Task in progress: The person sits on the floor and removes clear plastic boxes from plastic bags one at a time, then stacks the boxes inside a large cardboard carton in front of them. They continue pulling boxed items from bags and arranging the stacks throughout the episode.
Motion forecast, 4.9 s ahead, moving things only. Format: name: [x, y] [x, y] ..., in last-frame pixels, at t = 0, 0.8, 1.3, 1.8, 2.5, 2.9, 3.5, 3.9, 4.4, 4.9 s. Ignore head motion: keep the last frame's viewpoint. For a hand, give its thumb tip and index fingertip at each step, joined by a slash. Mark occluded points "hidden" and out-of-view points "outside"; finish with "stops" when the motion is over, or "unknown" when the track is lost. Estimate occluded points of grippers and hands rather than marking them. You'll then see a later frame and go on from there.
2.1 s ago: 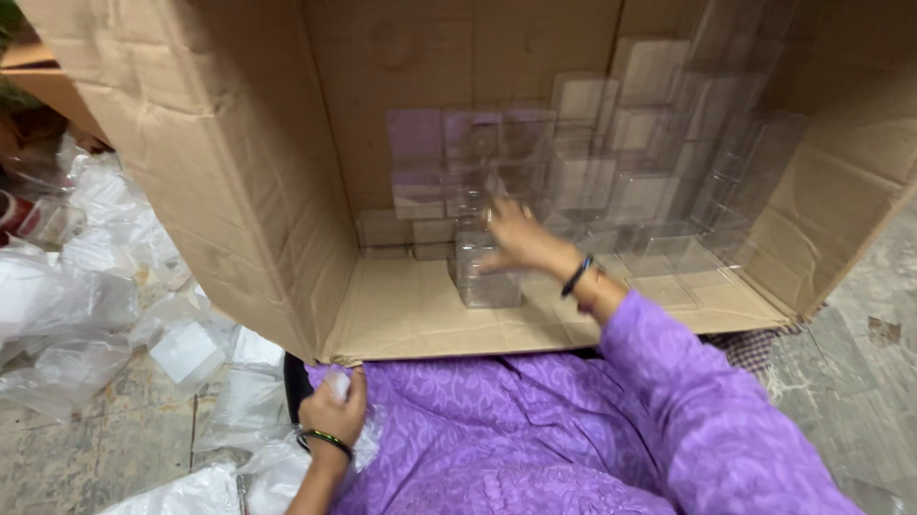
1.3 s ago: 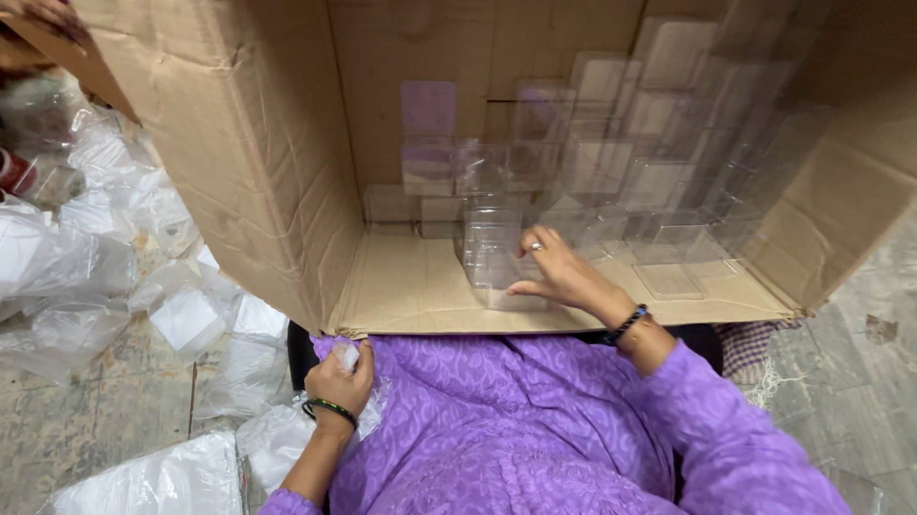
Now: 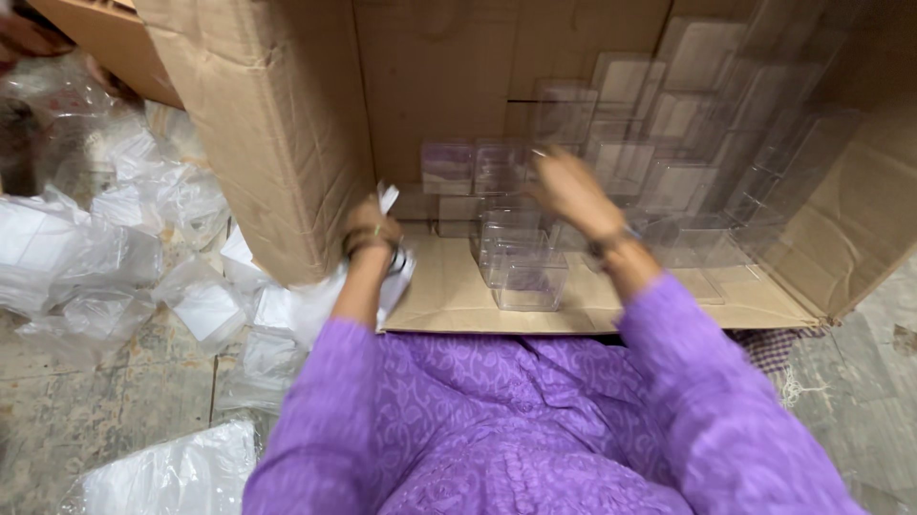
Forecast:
bunch of thin plastic bags: [375, 279] [367, 322] [388, 448] [432, 404] [479, 411] [469, 429] [466, 425] [437, 402] [405, 291] [434, 317]
clear plastic box: [447, 166] [464, 148] [504, 161] stops
clear plastic box: [407, 207] [400, 270] [459, 439] [479, 357] [515, 354] [513, 375] [513, 362] [508, 347] [449, 225] [464, 224]
clear plastic lid: hidden hidden [577, 272] [665, 287] [545, 343] [530, 359] [528, 341] [517, 329] hidden hidden
left hand: [388, 213]/[380, 207] [390, 254]/[356, 238] [442, 463]/[471, 403] [444, 330]/[452, 294] [516, 372]/[496, 292] [514, 398]/[495, 320] [518, 373]/[496, 310] [488, 358]/[465, 313] [444, 226]/[426, 225] [447, 216]/[446, 212]
right hand: [530, 192]/[534, 164] [481, 166]/[499, 116] [572, 294]/[582, 255] [654, 284]/[661, 280] [523, 391]/[546, 336] [515, 416]/[536, 350] [517, 394]/[531, 332] [493, 378]/[517, 316] [533, 336]/[560, 289] [535, 323]/[547, 294]

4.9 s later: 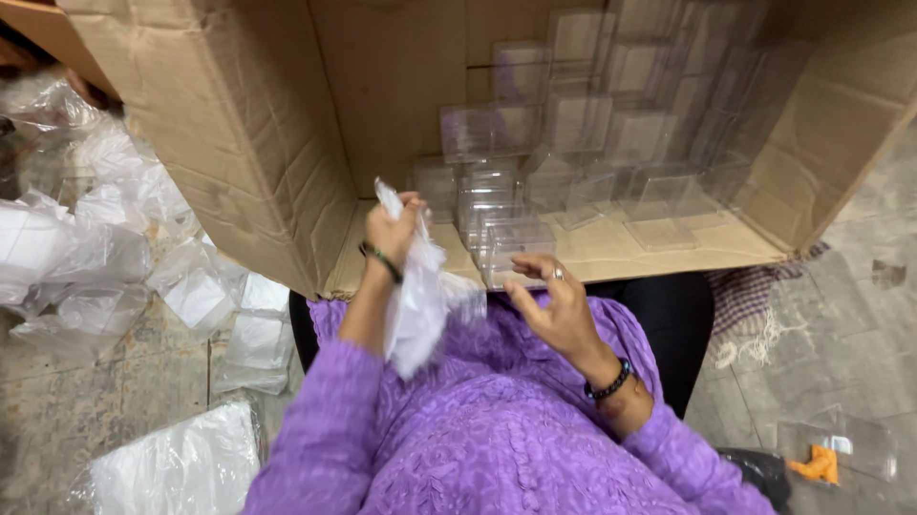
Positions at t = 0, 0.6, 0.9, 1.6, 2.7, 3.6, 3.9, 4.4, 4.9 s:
bunch of thin plastic bags: [415, 293] [460, 331] [470, 337] [477, 319] [311, 408] [447, 318] [459, 334] [471, 341] [471, 287]
clear plastic box: [517, 252] [517, 252] [517, 252] [515, 244] [263, 322] [232, 332] stops
left hand: [419, 193]/[419, 190] [457, 283]/[458, 283] [479, 293]/[461, 293] [475, 242]/[481, 243] [234, 348]/[267, 338] [444, 266]/[440, 244] [469, 281]/[464, 286] [466, 285]/[479, 301] [476, 240]/[477, 239]
right hand: [508, 286]/[518, 256] [502, 280]/[495, 275] [509, 277]/[505, 279] [566, 250]/[564, 249] [453, 300]/[455, 301] [463, 275]/[467, 267] [494, 269]/[493, 270] [508, 271]/[503, 280] [536, 205]/[534, 217]

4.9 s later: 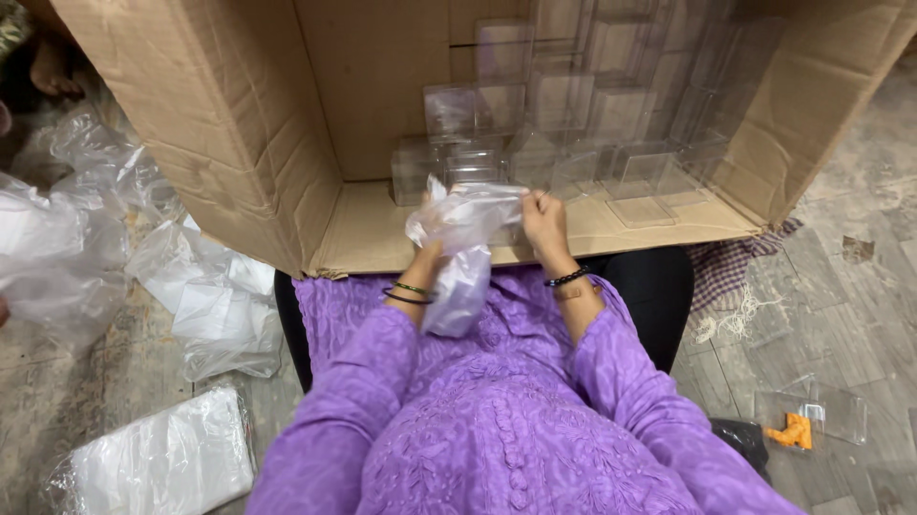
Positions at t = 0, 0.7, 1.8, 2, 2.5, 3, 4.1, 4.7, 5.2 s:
bunch of thin plastic bags: [458, 272] [416, 364] [257, 378] [238, 384] [362, 352] [388, 323] [450, 302] [448, 313] [460, 319]
clear plastic box: [480, 212] [454, 327] [197, 281] stops
clear plastic box: [450, 110] [450, 110] [450, 110] [450, 110] [449, 121] [488, 220] [490, 227] stops
clear plastic box: [503, 50] [503, 50] [487, 78] [478, 207] stops
left hand: [462, 225]/[463, 224] [437, 296]/[459, 293] [241, 298]/[217, 325] [239, 329]/[215, 354] [419, 285]/[411, 281] [418, 240]/[424, 242] [458, 273]/[454, 262] [455, 265]/[459, 269] [460, 265]/[463, 287]
right hand: [521, 188]/[520, 201] [469, 250]/[455, 253] [481, 87]/[505, 49] [485, 238]/[488, 189] [449, 145]/[447, 95] [506, 253]/[492, 192] [485, 259]/[483, 259] [480, 267]/[480, 272] [489, 262]/[486, 268]

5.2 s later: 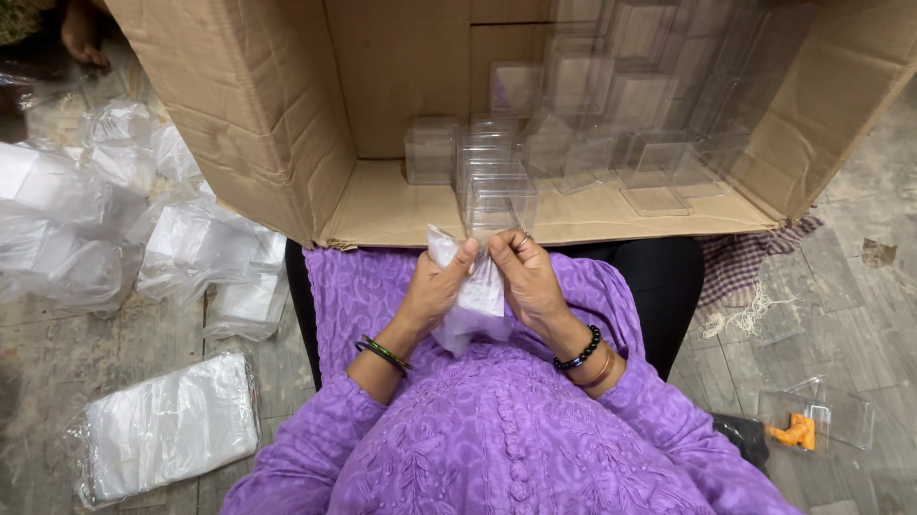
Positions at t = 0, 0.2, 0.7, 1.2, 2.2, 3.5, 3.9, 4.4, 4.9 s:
bunch of thin plastic bags: [467, 298] [467, 298] [476, 279] [435, 330] [313, 283] [449, 306] [456, 308] [464, 311] [439, 320]
clear plastic box: [500, 206] [500, 206] [499, 208] [468, 296] [253, 273] [247, 281] stops
left hand: [470, 244]/[471, 267] [459, 249]/[471, 265] [463, 188]/[466, 189] [452, 272]/[468, 273] [298, 236]/[312, 228] [455, 234]/[448, 258] [467, 243]/[476, 261] [468, 252]/[471, 275] [424, 246]/[435, 249]
right hand: [499, 242]/[495, 248] [505, 240]/[500, 254] [539, 185]/[544, 200] [518, 238]/[507, 241] [456, 238]/[455, 235] [483, 240]/[482, 247] [500, 231]/[492, 245] [544, 241]/[506, 249] [537, 262]/[532, 250]

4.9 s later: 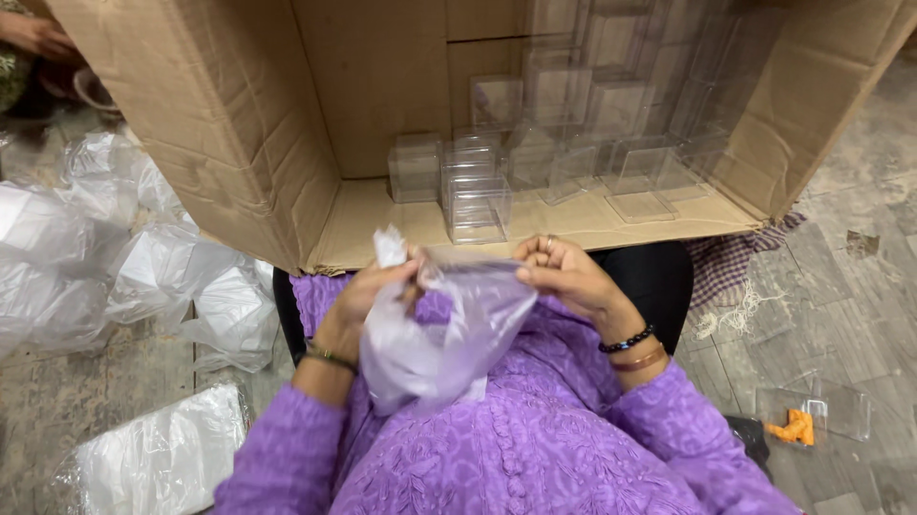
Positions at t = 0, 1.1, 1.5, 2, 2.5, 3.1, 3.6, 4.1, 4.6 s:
bunch of thin plastic bags: [430, 336] [408, 380] [264, 407] [246, 380] [414, 273] [450, 297] [455, 302] [435, 326] [462, 279]
clear plastic box: [477, 215] [461, 341] [214, 322] [202, 278] stops
clear plastic box: [496, 102] [496, 102] [498, 107] [486, 111] [472, 215] [485, 214] stops
left hand: [411, 263]/[423, 265] [431, 341]/[452, 321] [199, 338]/[217, 341] [215, 307]/[190, 340] [410, 216]/[422, 209] [450, 260]/[447, 249] [451, 254]/[452, 259] [400, 260]/[415, 270] [452, 196]/[455, 206]
right hand: [525, 273]/[520, 261] [414, 271]/[410, 282] [481, 113]/[483, 68] [488, 118]/[510, 59] [461, 233]/[462, 196] [480, 236]/[478, 245] [483, 237]/[482, 250] [523, 254]/[518, 251] [517, 191]/[516, 213]

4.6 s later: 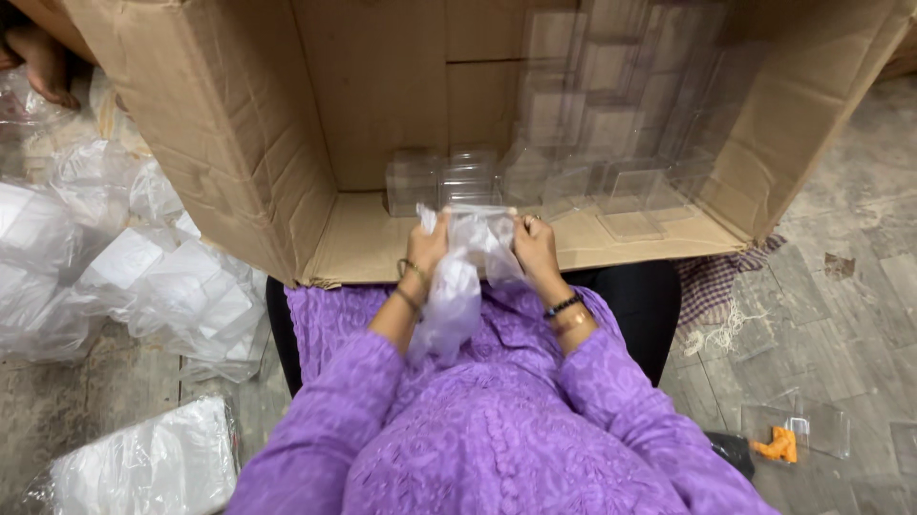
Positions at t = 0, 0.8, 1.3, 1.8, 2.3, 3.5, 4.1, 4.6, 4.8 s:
bunch of thin plastic bags: [456, 293] [291, 411] [275, 377] [396, 312] [435, 322] [461, 288] [414, 365] [271, 412] [261, 360]
clear plastic box: [413, 185] [417, 193] [409, 192] [481, 230] [481, 230] [485, 224] [444, 293] [196, 307] [210, 273]
clear plastic box: [480, 236] [247, 310] [223, 293] [204, 286] [204, 286] [204, 286] [204, 286] hidden hidden
left hand: [448, 211]/[450, 220] [221, 337]/[257, 342] [273, 300]/[244, 321] [373, 233]/[387, 216] [436, 260]/[434, 254] [452, 203]/[447, 211] [427, 297]/[446, 289] [190, 321]/[211, 354] [202, 273]/[222, 317]
right hand: [512, 208]/[511, 229] [392, 198]/[397, 178] [401, 207]/[402, 166] [454, 241]/[449, 209] [466, 256]/[459, 249] [518, 195]/[515, 212] [469, 244]/[458, 254] [407, 182]/[416, 163] [399, 191]/[406, 157]

